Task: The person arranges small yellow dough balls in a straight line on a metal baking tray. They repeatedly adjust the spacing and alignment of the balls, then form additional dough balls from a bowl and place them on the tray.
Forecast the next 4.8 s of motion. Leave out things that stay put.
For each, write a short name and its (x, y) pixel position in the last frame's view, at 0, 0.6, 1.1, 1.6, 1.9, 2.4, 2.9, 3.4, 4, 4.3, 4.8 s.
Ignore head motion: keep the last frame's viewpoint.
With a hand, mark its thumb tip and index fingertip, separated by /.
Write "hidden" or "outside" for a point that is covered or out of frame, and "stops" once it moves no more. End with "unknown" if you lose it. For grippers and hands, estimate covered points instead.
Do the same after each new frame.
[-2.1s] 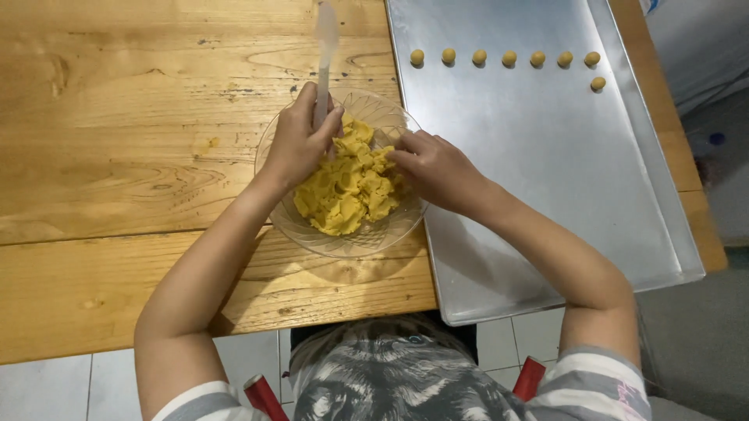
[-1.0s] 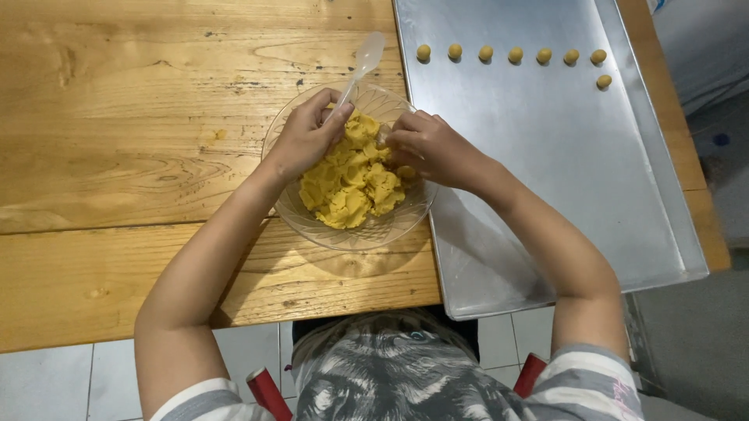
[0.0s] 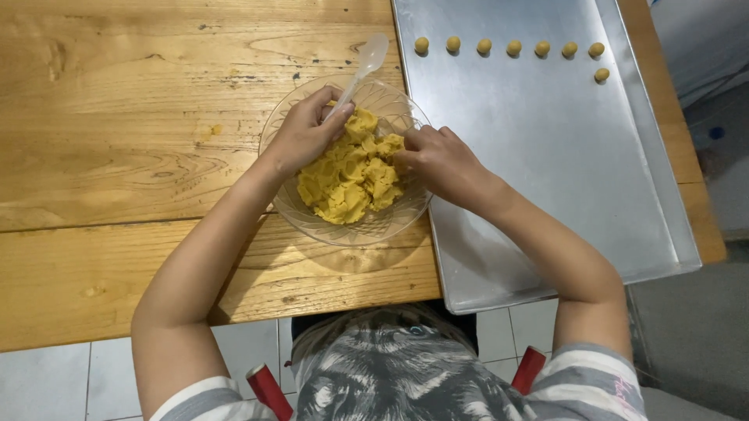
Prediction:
translucent plastic spoon: (356, 81) (359, 78) (360, 81) (359, 82) (365, 83) (362, 82) (322, 74) (270, 41) (264, 139) (338, 127) (373, 153)
glass bowl of yellow dough: (346, 164) (346, 164) (346, 164) (350, 163) (352, 164) (354, 164) (353, 163) (351, 158) (354, 206) stops
small yellow dough ball: hidden (400, 150) (406, 152) (401, 162) (395, 163) hidden hidden hidden hidden hidden (404, 176)
left hand: (348, 108)/(353, 108) (349, 108)/(355, 108) (349, 109)/(355, 110) (345, 110)/(353, 115) (341, 102)/(351, 115) (342, 101)/(348, 106) (308, 101)/(313, 90) (304, 85)/(278, 83) (293, 173)/(290, 158) (326, 150)/(333, 171) (356, 154)/(364, 172)
right hand: (415, 162)/(393, 158) (407, 156)/(385, 143) (399, 161)/(391, 155) (389, 174)/(383, 165) (382, 177)/(378, 156) (385, 172)/(374, 164) (383, 189)/(371, 154) (382, 182)/(378, 162) (392, 194)/(368, 189) (394, 178)/(380, 171) (403, 176)/(384, 175)

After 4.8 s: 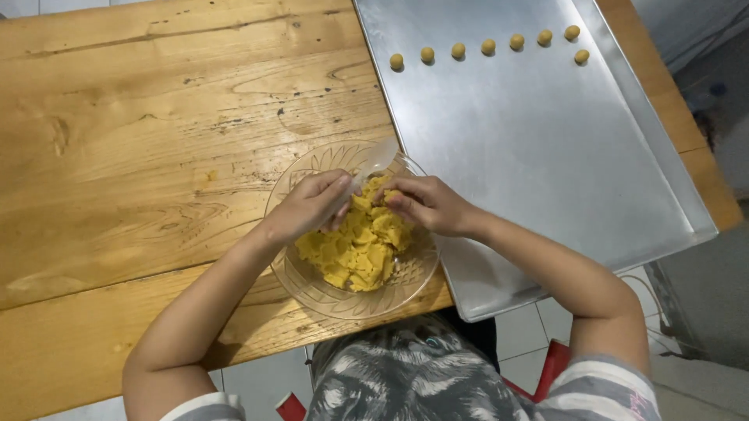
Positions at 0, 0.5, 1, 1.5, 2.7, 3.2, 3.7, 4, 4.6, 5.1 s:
translucent plastic spoon: (359, 178) (361, 179) (371, 195) (371, 198) (374, 205) (371, 199) (378, 203) (367, 186) (374, 203) (372, 201)
small yellow dough ball: (392, 196) (393, 191) (394, 186) (397, 186) (402, 186) (395, 182) (403, 190) (390, 167) (400, 178) (430, 154)
left hand: (343, 182)/(354, 198) (349, 186)/(364, 193) (357, 205)/(365, 204) (356, 208)/(363, 206) (366, 214)/(368, 208) (360, 208)/(365, 203) (364, 215)/(371, 207) (352, 202)/(363, 194) (370, 222)/(374, 206) (360, 215)/(361, 206)
right hand: (390, 197)/(373, 198) (389, 217)/(381, 201) (399, 192)/(392, 181) (388, 201)/(387, 170) (394, 184)/(386, 180) (400, 179)/(389, 164) (410, 163)/(401, 173) (397, 196)/(380, 186) (392, 189)/(403, 172) (427, 163)/(430, 143)

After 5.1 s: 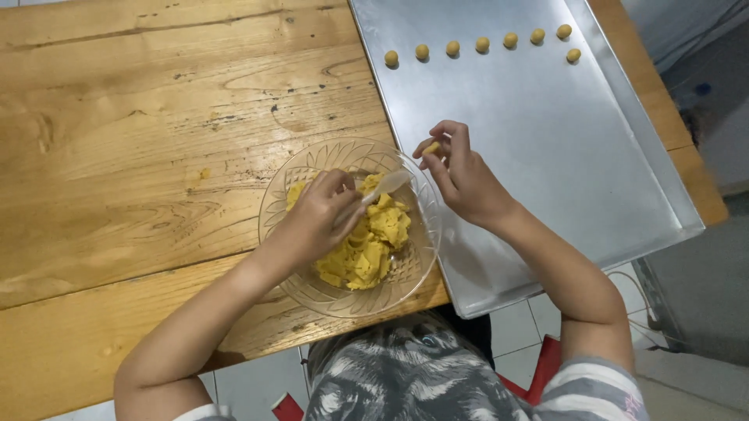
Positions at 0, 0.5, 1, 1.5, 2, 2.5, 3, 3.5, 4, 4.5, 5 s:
translucent plastic spoon: (372, 196) (356, 211) (321, 243) stops
left hand: (361, 211)/(361, 202) (385, 201)/(381, 89) (329, 130)/(344, 87) (345, 127)/(358, 86) (281, 151)/(255, 151) (336, 159)/(407, 138) (382, 144)/(423, 121) (445, 141)/(488, 110) (363, 140)/(422, 104) (351, 162)/(399, 121) (400, 172)/(412, 132)
right hand: (429, 158)/(431, 138) (356, 208)/(362, 193) (331, 183)/(337, 152) (288, 218)/(257, 130) (311, 239)/(251, 175) (306, 256)/(248, 206) (335, 237)/(278, 156) (328, 259)/(263, 180) (332, 243)/(278, 150) (316, 275)/(263, 195) (329, 265)/(270, 185)

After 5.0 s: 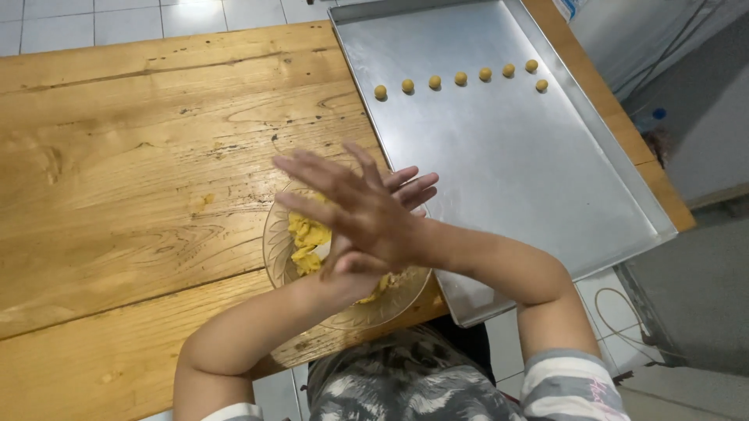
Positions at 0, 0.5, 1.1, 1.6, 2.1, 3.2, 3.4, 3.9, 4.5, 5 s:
small yellow dough ball: hidden hidden hidden hidden hidden (381, 206) (397, 199) (398, 209) stops
left hand: (394, 195)/(403, 159) (323, 208)/(329, 181) (317, 218)/(328, 198) (317, 208)/(332, 194) (359, 140)/(386, 132) (379, 180)/(408, 144) (397, 215)/(422, 167) (399, 226)/(414, 164) (398, 215)/(413, 157) (397, 211)/(413, 163)
right hand: (334, 278)/(280, 207) (332, 254)/(286, 173) (318, 297)/(257, 228) (322, 268)/(270, 188) (316, 295)/(263, 218) (371, 209)/(371, 194) (388, 208)/(400, 179) (385, 214)/(396, 194) (387, 208)/(394, 190) (385, 213)/(393, 199)

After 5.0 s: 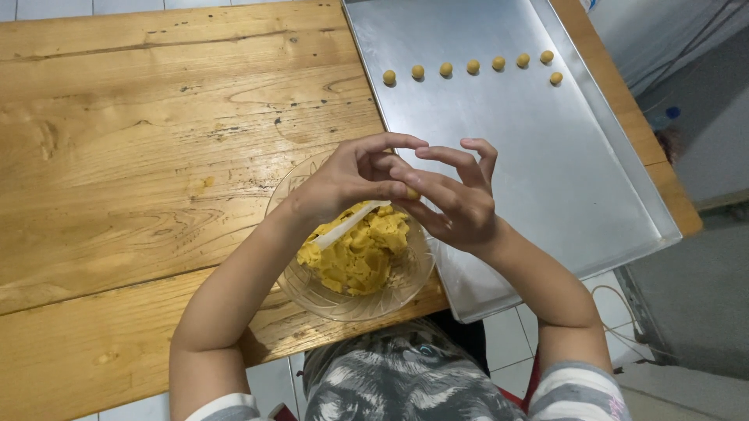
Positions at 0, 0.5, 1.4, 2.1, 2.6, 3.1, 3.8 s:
small yellow dough ball: (411, 192) (405, 195) (400, 200) stops
left hand: (407, 193)/(425, 144) (403, 200)/(427, 155) (396, 201)/(422, 161) (392, 209)/(427, 157) (394, 213)/(426, 158) (392, 208)/(425, 158) (395, 200)/(423, 161)
right hand: (394, 196)/(404, 181) (389, 201)/(399, 183) (390, 203)/(395, 194) (387, 204)/(393, 195) (391, 204)/(395, 195) stops

